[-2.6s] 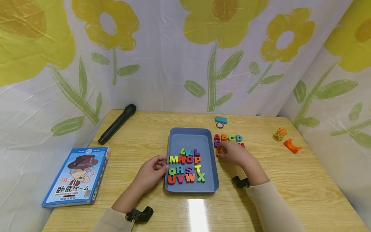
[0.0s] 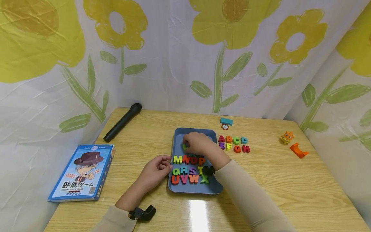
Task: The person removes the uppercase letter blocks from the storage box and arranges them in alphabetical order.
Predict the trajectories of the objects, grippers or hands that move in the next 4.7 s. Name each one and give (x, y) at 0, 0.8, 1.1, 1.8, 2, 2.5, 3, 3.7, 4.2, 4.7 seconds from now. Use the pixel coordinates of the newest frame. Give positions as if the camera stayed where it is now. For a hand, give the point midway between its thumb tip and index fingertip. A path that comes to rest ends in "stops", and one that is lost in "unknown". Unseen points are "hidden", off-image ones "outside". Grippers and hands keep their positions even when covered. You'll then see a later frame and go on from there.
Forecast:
green letter J block: (185, 147) (195, 139) (219, 137) (229, 154) stops
right hand: (180, 147) (190, 141) (213, 139) (222, 154) (221, 156) (221, 156) (219, 145) (188, 151) (187, 148) (191, 150)

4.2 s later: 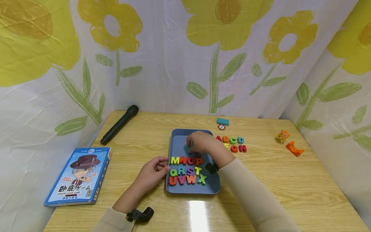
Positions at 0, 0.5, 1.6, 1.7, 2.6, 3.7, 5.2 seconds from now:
teal letter K block: (190, 150) (190, 150) (232, 148) (235, 150) (234, 156) hidden hidden
right hand: (184, 149) (188, 150) (229, 148) (231, 151) (231, 156) (196, 144) (194, 147)

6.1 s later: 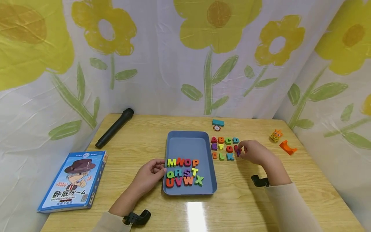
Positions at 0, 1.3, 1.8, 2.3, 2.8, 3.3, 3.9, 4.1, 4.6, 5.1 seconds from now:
yellow letter M block: (172, 162) (172, 162) (172, 162) (172, 162) (171, 161) (182, 147) (220, 157) (219, 163) stops
right hand: (232, 153) (216, 140) (175, 152) (171, 162) (171, 162) (181, 149) (218, 158) (217, 163) (213, 164) (213, 156)

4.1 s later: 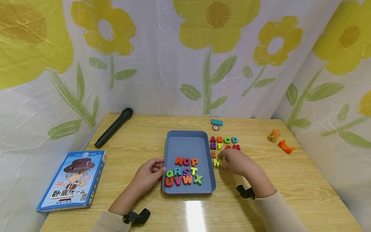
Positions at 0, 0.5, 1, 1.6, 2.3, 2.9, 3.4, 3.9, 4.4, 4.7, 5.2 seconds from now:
red-orange letter N block: (179, 161) (179, 161) (179, 161) (179, 161) (178, 159) (180, 156) (221, 154) (224, 163) stops
right hand: (216, 162) (213, 163) (213, 155) (184, 149) (175, 160) (179, 156) (217, 155) (221, 163) (219, 161) (210, 156) (184, 148)

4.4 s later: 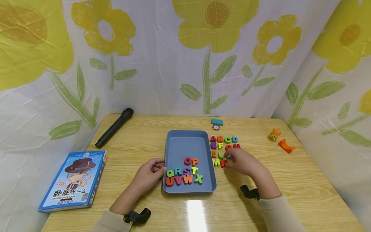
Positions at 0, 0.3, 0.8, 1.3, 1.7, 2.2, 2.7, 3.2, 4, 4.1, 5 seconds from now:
crimson letter O block: (188, 161) (188, 161) (188, 161) (187, 161) (187, 160) (197, 147) (231, 156) (232, 164) stops
right hand: (219, 161) (210, 156) (184, 148) (182, 160) (183, 162) (194, 150) (226, 158) (227, 167) (223, 154) (217, 152) (190, 159)

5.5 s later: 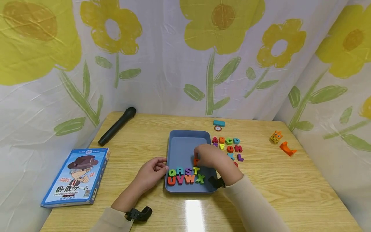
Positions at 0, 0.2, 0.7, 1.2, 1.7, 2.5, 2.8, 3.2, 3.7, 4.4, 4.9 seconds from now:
orange letter P block: (197, 161) (196, 161) (212, 148) (243, 160) (242, 165) stops
green letter Q block: (172, 172) (172, 172) (172, 172) (172, 172) (172, 172) (172, 172) (172, 172) (172, 172) (172, 172) (173, 165) (173, 164)
right hand: (192, 162) (192, 161) (208, 150) (238, 159) (237, 165) (219, 151) (188, 153) (170, 167) (168, 166) stops

